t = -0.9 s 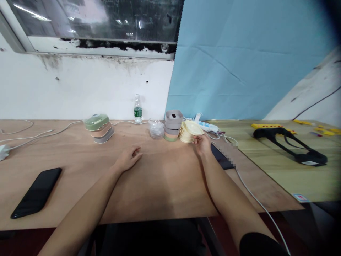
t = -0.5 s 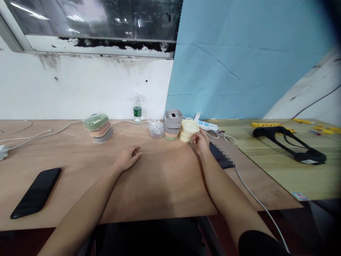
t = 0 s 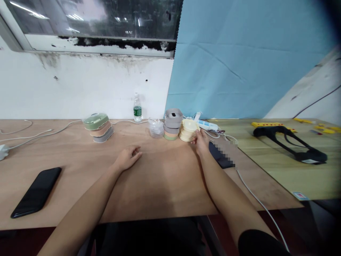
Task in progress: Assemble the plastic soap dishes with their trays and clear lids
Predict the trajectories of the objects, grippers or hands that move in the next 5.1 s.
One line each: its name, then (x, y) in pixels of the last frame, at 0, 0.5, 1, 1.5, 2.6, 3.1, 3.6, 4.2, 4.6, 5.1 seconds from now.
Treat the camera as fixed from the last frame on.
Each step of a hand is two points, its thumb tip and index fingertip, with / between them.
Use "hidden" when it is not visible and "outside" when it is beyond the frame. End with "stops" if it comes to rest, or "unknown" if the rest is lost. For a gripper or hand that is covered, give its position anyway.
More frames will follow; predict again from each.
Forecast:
green soap dish: (95, 121) (95, 121) (95, 121) (102, 122) (143, 154) (141, 152) (142, 152) (141, 152) (142, 152) (153, 143)
clear plastic lid: (95, 117) (95, 117) (95, 117) (101, 118) (160, 145) (156, 120) stops
left hand: (141, 153)/(141, 148) (137, 150)/(137, 145) (104, 125)/(76, 115) (106, 127)/(94, 119) (137, 163)/(139, 149) (137, 162)/(137, 148) (138, 162)/(138, 149) (139, 163)/(135, 142) (139, 164)/(132, 139) (138, 159)/(132, 139)
right hand: (196, 130)/(197, 128) (201, 130)/(199, 130) (195, 132)/(192, 133) (192, 133)/(189, 134) (165, 142)/(165, 148) (163, 119)/(159, 124) (165, 114)/(157, 124) (150, 164)/(149, 144) (150, 156)/(150, 146) (167, 141)/(164, 150)

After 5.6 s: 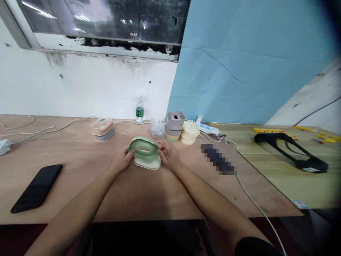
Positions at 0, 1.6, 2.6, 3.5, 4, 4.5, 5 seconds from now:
green soap dish: (144, 148) (175, 114) stops
cream plastic soap tray: (148, 162) (147, 159) (200, 126) (190, 127) stops
peach pink soap dish: (102, 127) (102, 127) (109, 127) (150, 156) (151, 157) (145, 152) (139, 148)
clear plastic lid: (101, 124) (101, 124) (108, 123) (151, 152) (151, 151) (165, 145) (158, 121)
left hand: (135, 149)/(136, 154) (126, 142)/(123, 137) (113, 135)/(98, 126) (143, 165)/(142, 146) (143, 168)/(143, 145) unknown
right hand: (157, 153)/(156, 142) (157, 165)/(154, 147) (196, 133)/(205, 129) (175, 148)/(182, 136) (158, 159)/(157, 145) (171, 143)/(170, 147) (164, 118)/(165, 117)

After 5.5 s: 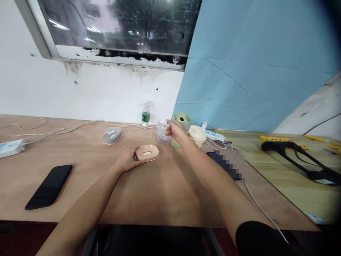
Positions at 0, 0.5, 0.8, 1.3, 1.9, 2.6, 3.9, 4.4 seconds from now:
peach pink soap dish: (147, 153) (147, 153) (151, 155) (159, 148) (214, 123) (184, 114) (183, 116) (183, 116)
cream plastic soap tray: hidden hidden hidden (154, 161) (152, 158) (151, 157) (211, 131) (202, 131)
left hand: (143, 162)/(140, 147) (144, 163)/(141, 147) (146, 162)/(143, 146) (145, 161)/(144, 147) (143, 154)/(138, 162) (142, 155)/(137, 162) (114, 138)/(106, 132) (122, 142)/(116, 137)
right hand: (167, 120)/(168, 123) (165, 131)/(165, 128) (157, 168)/(155, 151) (168, 150)/(166, 148) (219, 135)/(216, 130) (191, 108)/(194, 109) (213, 142)/(215, 136) (203, 140)/(214, 132)

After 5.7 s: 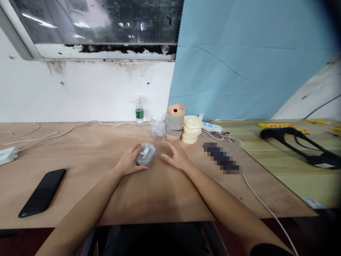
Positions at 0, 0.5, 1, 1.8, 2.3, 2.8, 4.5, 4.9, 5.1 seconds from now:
grey soap dish: (145, 155) (147, 158) (136, 148) (128, 146) (127, 145) (129, 142) (136, 145) (146, 151) (146, 146)
clear plastic lid: (145, 151) (147, 153) (161, 141) (150, 149) (144, 141) (142, 136) stops
cream plastic soap tray: hidden hidden hidden hidden hidden hidden (163, 144) (172, 155) (171, 155)
left hand: (146, 169)/(144, 150) (145, 171)/(144, 146) (138, 156)/(134, 143) (132, 152)/(128, 147) (133, 154)/(126, 147) (133, 150)/(128, 143) (126, 145)/(133, 147) (131, 142)/(144, 150) (138, 144)/(138, 144)
right hand: (164, 154)/(164, 140) (158, 161)/(154, 149) (169, 144)/(168, 145) (153, 163)/(155, 155) (152, 148)/(151, 144) (148, 155)/(146, 146) (177, 150)/(172, 149) (177, 151)/(174, 146) (168, 160)/(166, 151)

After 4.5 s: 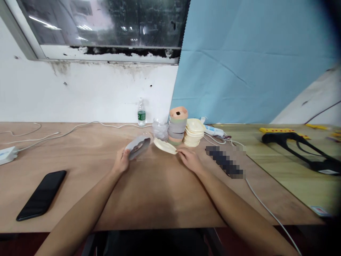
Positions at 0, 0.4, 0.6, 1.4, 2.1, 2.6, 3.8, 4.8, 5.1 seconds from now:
grey soap dish: (138, 147) (148, 153) (148, 149) (154, 149) (153, 152) (152, 151) (154, 147) stops
cream plastic soap tray: (165, 146) (174, 157) (174, 158) (175, 152) (176, 151) (176, 151) (177, 150) (174, 168) (168, 172)
left hand: (128, 147)/(136, 149) (134, 144)/(146, 153) (141, 147)/(140, 146) (147, 156)/(144, 148) (145, 161)/(145, 149) (146, 159)/(146, 156) (144, 164)/(142, 154) stops
right hand: (180, 153)/(175, 152) (180, 154)/(177, 149) (171, 163)/(169, 154) (173, 157)/(172, 152) (174, 159)/(172, 153) (174, 158)/(172, 153) (174, 160)/(173, 153) (173, 156)/(170, 154) (170, 165)/(166, 154)

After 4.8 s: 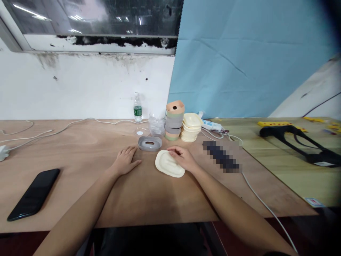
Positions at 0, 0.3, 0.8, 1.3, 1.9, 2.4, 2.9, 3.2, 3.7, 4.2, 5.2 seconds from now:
grey soap dish: (150, 144) (150, 144) (150, 144) (150, 144) (150, 144) (154, 147) (161, 146) (161, 146) (165, 147) (153, 158) (151, 161)
cream plastic soap tray: (170, 164) (165, 168) (164, 168) (164, 168) (164, 168) (164, 168) (156, 171) (154, 167) (151, 162) (151, 170) (151, 169)
left hand: (140, 161)/(138, 149) (140, 161)/(138, 150) (140, 161)/(138, 151) (140, 161)/(138, 150) (140, 161)/(138, 150) (141, 160)/(138, 150) (148, 178)/(148, 155) (150, 180)/(149, 157) (145, 159)/(142, 141) (141, 154)/(138, 141) (141, 158)/(140, 157)
right hand: (169, 152)/(166, 150) (166, 161)/(163, 150) (170, 155)/(167, 150) (180, 159)/(168, 152) (170, 162)/(167, 150) (164, 158)/(163, 151) (169, 154)/(168, 152) (169, 153)/(168, 153) (181, 149)/(175, 145) (165, 153)/(162, 146) (160, 153)/(159, 154)

